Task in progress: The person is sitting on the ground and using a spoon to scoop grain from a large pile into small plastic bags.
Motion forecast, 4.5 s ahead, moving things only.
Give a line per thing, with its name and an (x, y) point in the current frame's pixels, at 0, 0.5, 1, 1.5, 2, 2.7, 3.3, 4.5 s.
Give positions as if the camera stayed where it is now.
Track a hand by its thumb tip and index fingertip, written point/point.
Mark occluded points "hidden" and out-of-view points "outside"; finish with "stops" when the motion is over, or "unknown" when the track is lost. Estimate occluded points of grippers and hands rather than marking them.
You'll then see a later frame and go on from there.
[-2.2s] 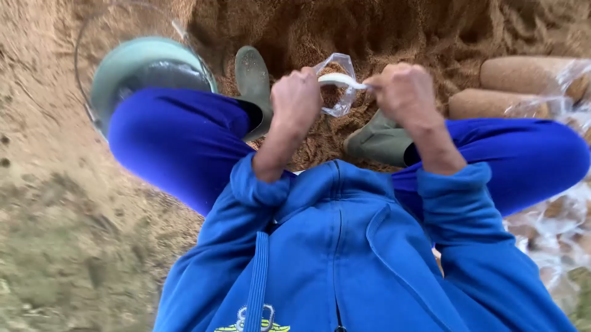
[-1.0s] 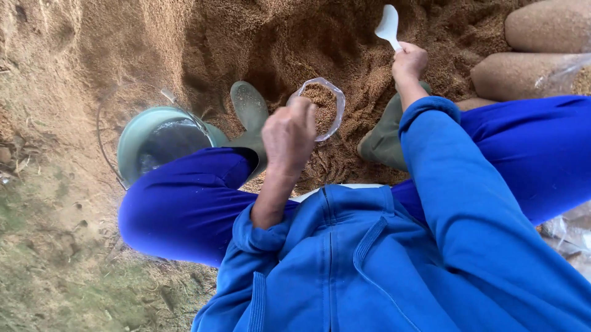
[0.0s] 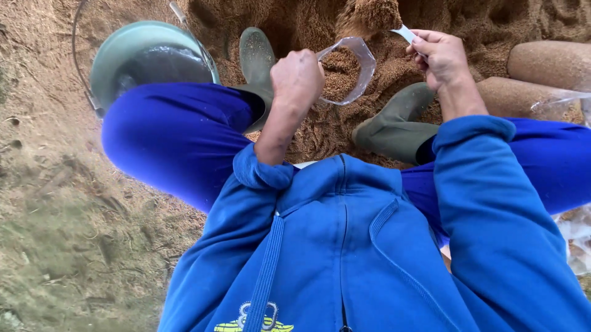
white plastic spoon: (397, 30) (370, 62) (336, 83) (339, 61) (363, 62) (368, 53) (352, 26) (368, 42)
left hand: (308, 65)/(306, 73) (310, 52)/(307, 61) (316, 69)/(305, 65) (310, 75)/(302, 70) (310, 77)/(306, 76) (310, 75)/(307, 87) (311, 76)/(307, 84) (314, 63)/(312, 64)
right hand: (417, 40)/(411, 31) (398, 79)/(390, 65) (354, 88)/(356, 93) (362, 68)/(362, 71) (400, 70)/(395, 66) (392, 56)/(389, 57) (365, 32)/(360, 28) (408, 63)/(403, 59)

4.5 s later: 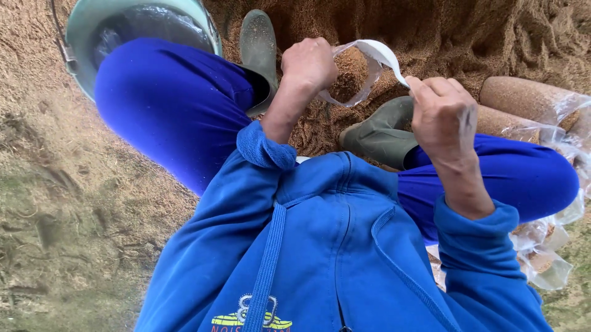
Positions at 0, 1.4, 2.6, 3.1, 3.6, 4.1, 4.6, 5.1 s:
white plastic spoon: (385, 55) (363, 69) (367, 31) (383, 33) (403, 54) (379, 57) (358, 54) (379, 50)
left hand: (321, 66)/(317, 66) (327, 65)/(310, 65) (324, 60)/(317, 69) (317, 59)/(312, 61) (321, 49)/(319, 53) (322, 54)/(319, 50) (321, 50)/(318, 47) (315, 52)/(314, 51)
right hand: (417, 82)/(413, 77) (395, 78)/(389, 76) (372, 40)/(367, 34) (393, 47)/(391, 40) (423, 76)/(422, 65) (404, 83)/(399, 76) (378, 69)/(379, 74) (395, 83)/(388, 77)

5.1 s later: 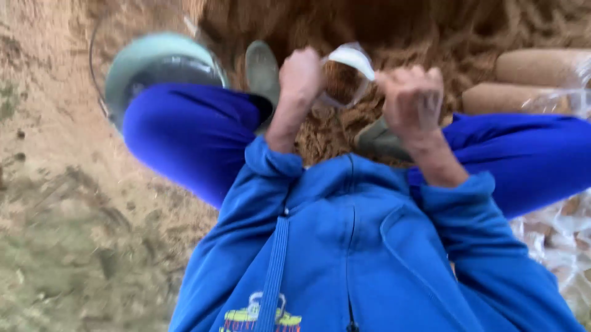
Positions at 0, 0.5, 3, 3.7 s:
white plastic spoon: (356, 61) (354, 80) hidden hidden
clear plastic bag of grain: (343, 78) (324, 77) outside outside
left hand: (305, 79)/(304, 78) (298, 70)/(285, 69) outside outside
right hand: (382, 86)/(374, 83) (376, 105)/(369, 106) outside outside

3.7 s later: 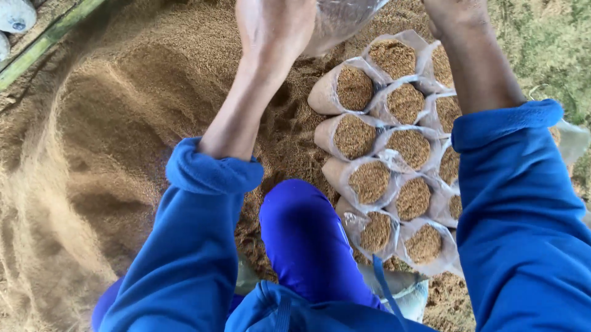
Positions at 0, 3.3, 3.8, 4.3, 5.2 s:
clear plastic bag: hidden (182, 321) outside (114, 285) (207, 225)
left hand: outside (193, 313)/(198, 310) outside (157, 252)/(133, 258) (209, 214)/(220, 211)

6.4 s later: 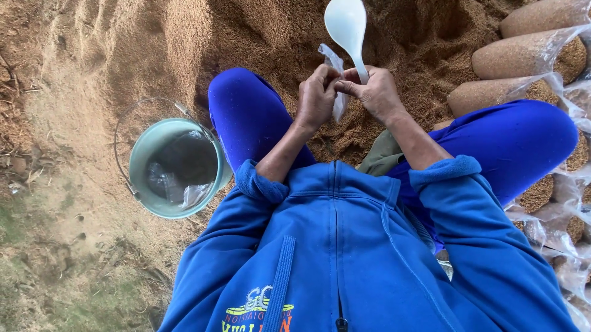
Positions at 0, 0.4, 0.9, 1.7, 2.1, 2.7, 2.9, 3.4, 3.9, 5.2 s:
white plastic spoon: (349, 32) (389, 21) (379, 27) (362, 55) (372, 43) (344, 54) (344, 46) (345, 34) (297, 50) (320, 42)
clear plastic bag: (337, 83) (339, 73) (340, 85) (278, 53) (280, 53) (279, 64) (284, 67) (297, 67) (283, 50) (251, 49)
left hand: (337, 79)/(338, 81) (310, 73)/(312, 72) (315, 77)/(306, 63) (252, 40)/(252, 43) (252, 44)/(257, 50) (255, 64)/(260, 64) (261, 65)/(266, 66) (281, 65)/(287, 66) (274, 65)/(278, 62) (235, 66)/(226, 58)
right hand: (338, 87)/(342, 79) (380, 69)/(379, 67) (375, 79)/(372, 76) (377, 73)/(375, 79) (386, 55)/(380, 56) (350, 53)/(349, 51) (354, 45)/(350, 45) (364, 37)/(359, 38) (315, 43)/(327, 43) (324, 42)/(321, 40)

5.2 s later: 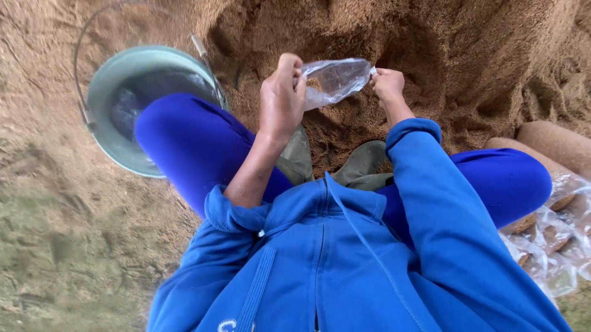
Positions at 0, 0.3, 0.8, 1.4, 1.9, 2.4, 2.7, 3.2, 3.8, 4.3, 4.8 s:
white plastic spoon: (372, 71) (388, 68) (406, 73) (332, 96) (402, 58) (419, 46) (375, 58) (400, 62) (370, 96) (366, 76) (363, 63)
clear plastic bag: (334, 80) (337, 91) (332, 87) (327, 88) (331, 93) (336, 91) (335, 90) (335, 98) (330, 110) (329, 96) (337, 92)
left hand: (300, 77)/(300, 68) (308, 75)/(306, 74) (314, 68)/(314, 76) (312, 66)/(313, 72) (313, 72)/(314, 70) (316, 71)/(315, 77) (317, 70)/(318, 79) (321, 72)/(321, 80) (322, 75)/(321, 80) stops
right hand: (376, 76)/(374, 69) (396, 80)/(391, 71) (421, 88)/(414, 77) (352, 100)/(349, 96) (428, 82)/(421, 78) (435, 66)/(428, 60) (377, 66)/(377, 58) (411, 77)/(407, 66) (388, 109)/(384, 98) (399, 102)/(397, 101) (368, 99)/(370, 103)

